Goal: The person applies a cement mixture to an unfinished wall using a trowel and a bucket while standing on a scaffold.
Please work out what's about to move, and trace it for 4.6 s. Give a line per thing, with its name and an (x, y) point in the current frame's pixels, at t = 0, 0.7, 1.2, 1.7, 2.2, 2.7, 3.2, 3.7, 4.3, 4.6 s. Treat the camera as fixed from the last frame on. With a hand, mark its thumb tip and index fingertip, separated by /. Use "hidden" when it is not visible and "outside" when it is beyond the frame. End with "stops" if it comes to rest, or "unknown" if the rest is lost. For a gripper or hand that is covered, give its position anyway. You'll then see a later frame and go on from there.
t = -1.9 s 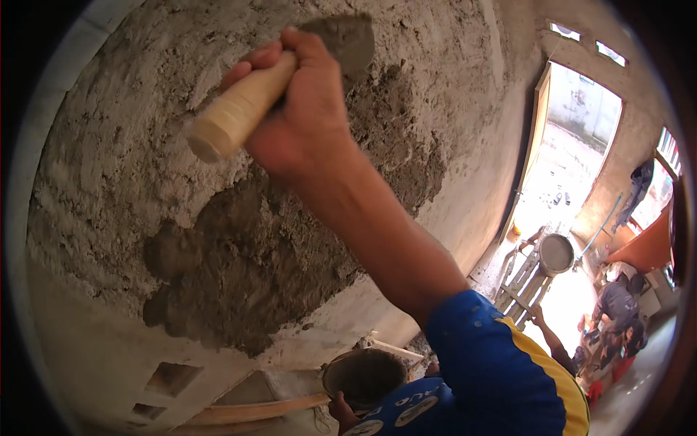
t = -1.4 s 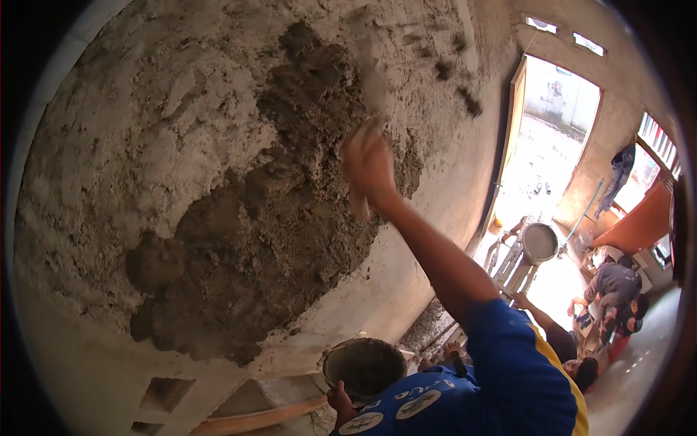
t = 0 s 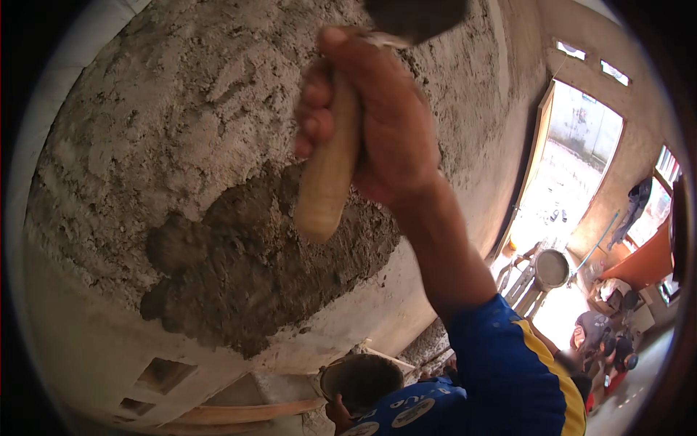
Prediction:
wooden-handled steel trowel: (370, 49) (426, 335) (437, 337) (428, 352) (458, 225) (407, 5) (425, 350) (418, 351) (478, 135) outside
grey cement bucket with yellow handle: (362, 383) (382, 359) (407, 335) (428, 316) (397, 332) (360, 364) (389, 355) (421, 314) (379, 354) (350, 361)
left hand: (341, 395)/(336, 401) (356, 359)/(349, 358) (381, 326)/(372, 331) (416, 309)/(406, 316) (364, 335)/(362, 336) (340, 369)/(335, 370) (360, 354)/(352, 357) (405, 312)/(393, 321) (348, 356)/(347, 364) (322, 373)/(319, 381)
right hand: (346, 35)/(333, 56) (432, 357)/(435, 353) (441, 351)/(442, 351) (428, 364)/(427, 370) (461, 256)/(440, 260) (378, 29)/(393, 20) (431, 369)/(433, 364) (415, 371)/(420, 377) (446, 171)/(437, 157) (353, 41)/(366, 27)

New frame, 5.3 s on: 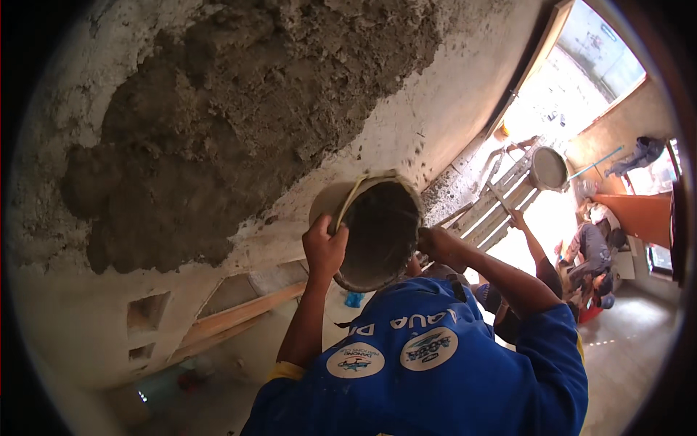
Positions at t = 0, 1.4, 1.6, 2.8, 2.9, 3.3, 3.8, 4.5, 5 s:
wooden-handled steel trowel: (418, 238) hidden outside (449, 221) (455, 205) (436, 249) (498, 111) (401, 235) (420, 234)
grey cement bucket with yellow handle: (369, 230) (343, 251) (331, 258) (422, 217) (427, 212) (447, 206) (381, 203) (357, 238) (417, 205)
left hand: (337, 226)/(328, 234) (311, 258)/(312, 263) (300, 268)/(298, 272) (386, 203)/(379, 205) (396, 202)/(389, 204) (426, 196)/(416, 199) (333, 210)/(339, 218) (319, 243)/(312, 246) (405, 207)/(394, 207)

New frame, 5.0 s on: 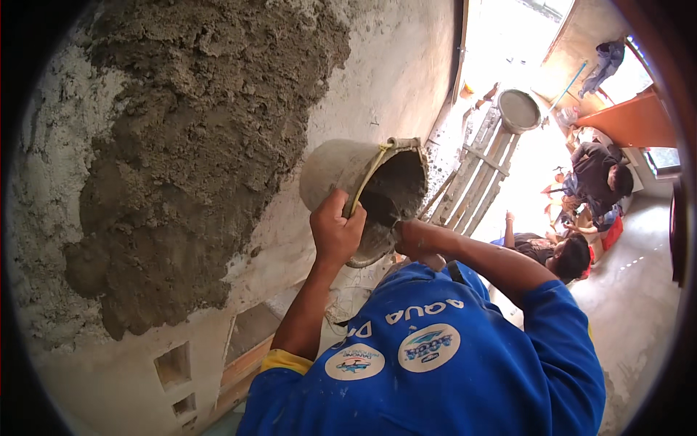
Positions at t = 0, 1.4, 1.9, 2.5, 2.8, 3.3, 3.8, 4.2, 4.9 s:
wooden-handled steel trowel: (394, 222) (182, 87) hidden hidden hidden (118, 53) (394, 229) (361, 198) (388, 237)
grey cement bucket with yellow handle: (368, 198) (324, 288) (332, 307) (328, 307) (333, 297) (337, 283) (347, 239) (349, 219) (357, 184)
left hand: (358, 204)/(346, 208) (300, 314)/(302, 320) (312, 330)/(318, 335) (312, 324)/(320, 330) (312, 316)/(320, 324) (313, 300)/(315, 308) (313, 250)/(310, 257) (319, 232)/(315, 239) (356, 205)/(345, 213)
right hand: (409, 252)/(410, 244) (176, 121)/(173, 110) unknown

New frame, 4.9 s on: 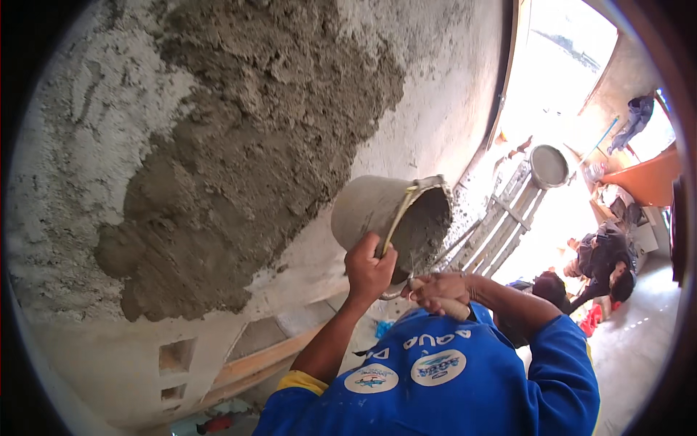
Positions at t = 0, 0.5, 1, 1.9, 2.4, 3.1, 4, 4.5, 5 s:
wooden-handled steel trowel: (412, 279) (477, 139) (286, 223) (238, 99) (129, 110) (352, 215) (401, 273) (413, 273) (397, 222)
grey cement bucket with yellow handle: (394, 227) (377, 256) (342, 310) (349, 327) (351, 321) (365, 288) (377, 249) (398, 240) (373, 217)
left hand: (390, 246)/(379, 252) (335, 272)/(341, 276) (314, 322)/(314, 329) (324, 344)/(327, 352) (327, 341)/(330, 347) (336, 298)/(332, 300) (351, 258)/(345, 269) (397, 251)/(385, 258) (328, 252)/(332, 247)
right hand: (413, 296)/(408, 301) (443, 212)/(430, 180) (303, 260)/(303, 246) (180, 121)/(192, 112) (91, 142)/(103, 131) (373, 258)/(373, 241) (416, 281)/(413, 270) (419, 296)/(416, 290) (415, 259)/(395, 257)

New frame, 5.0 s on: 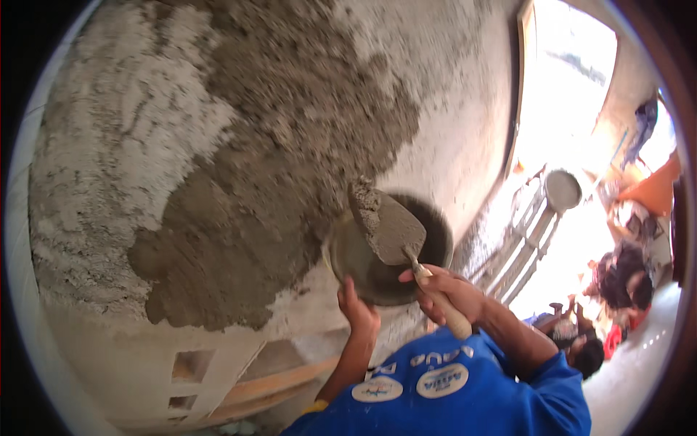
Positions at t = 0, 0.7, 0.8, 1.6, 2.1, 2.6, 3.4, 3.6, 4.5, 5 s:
wooden-handled steel trowel: (407, 249) (325, 177) (363, 241) (518, 354) (516, 354) (526, 335) (502, 248) (512, 232) (529, 264) (536, 210)
grey cement bucket with yellow handle: (389, 247) (348, 336) (354, 327) (395, 299) (409, 282) (433, 259) (506, 219) (528, 219) (554, 229) (532, 185)
left hand: (347, 279)/(351, 275) (326, 353)/(323, 356) (330, 341)/(328, 345) (369, 306)/(369, 307) (376, 292)/(375, 286) (404, 259)/(401, 260) (484, 210)/(476, 214) (507, 206)/(500, 209) (539, 233)/(536, 230) (494, 180)/(486, 185)
right hand: (423, 281)/(406, 280) (341, 229)/(337, 208) (381, 279)/(378, 264) (509, 371)/(511, 376) (505, 367)/(506, 371) (512, 350)/(514, 355) (511, 270)/(509, 256) (516, 259)/(514, 242) (523, 271)/(525, 275) (538, 232)/(518, 232)

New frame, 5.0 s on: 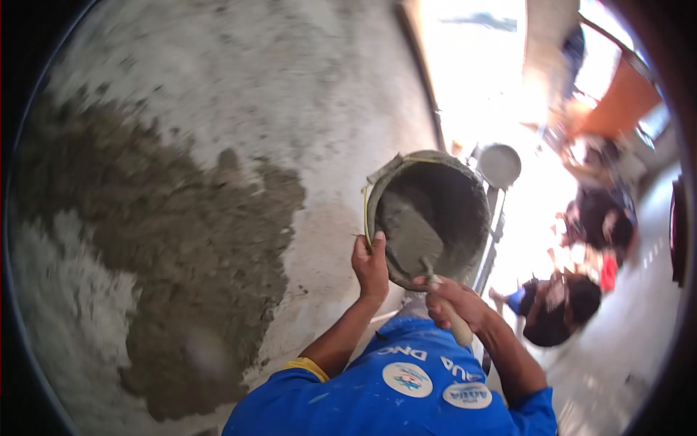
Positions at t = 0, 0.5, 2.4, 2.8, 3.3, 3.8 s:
wooden-handled steel trowel: (425, 262) (366, 185) (501, 335) (518, 310) (506, 335) (505, 339)
grey cement bucket with yellow handle: (427, 220) (347, 300) (383, 242) (394, 213) (418, 204) (411, 209)
left hand: (379, 236)/(375, 241) (327, 313)/(330, 316) (367, 244)/(360, 246) (377, 218)/(370, 223) (396, 202)/(387, 201) (393, 208)/(383, 208)
right hand: (427, 288)/(411, 289) (312, 197)/(321, 182) (487, 345)/(486, 351) (501, 318)/(503, 321) (491, 339)/(490, 341) (491, 341)/(490, 343)

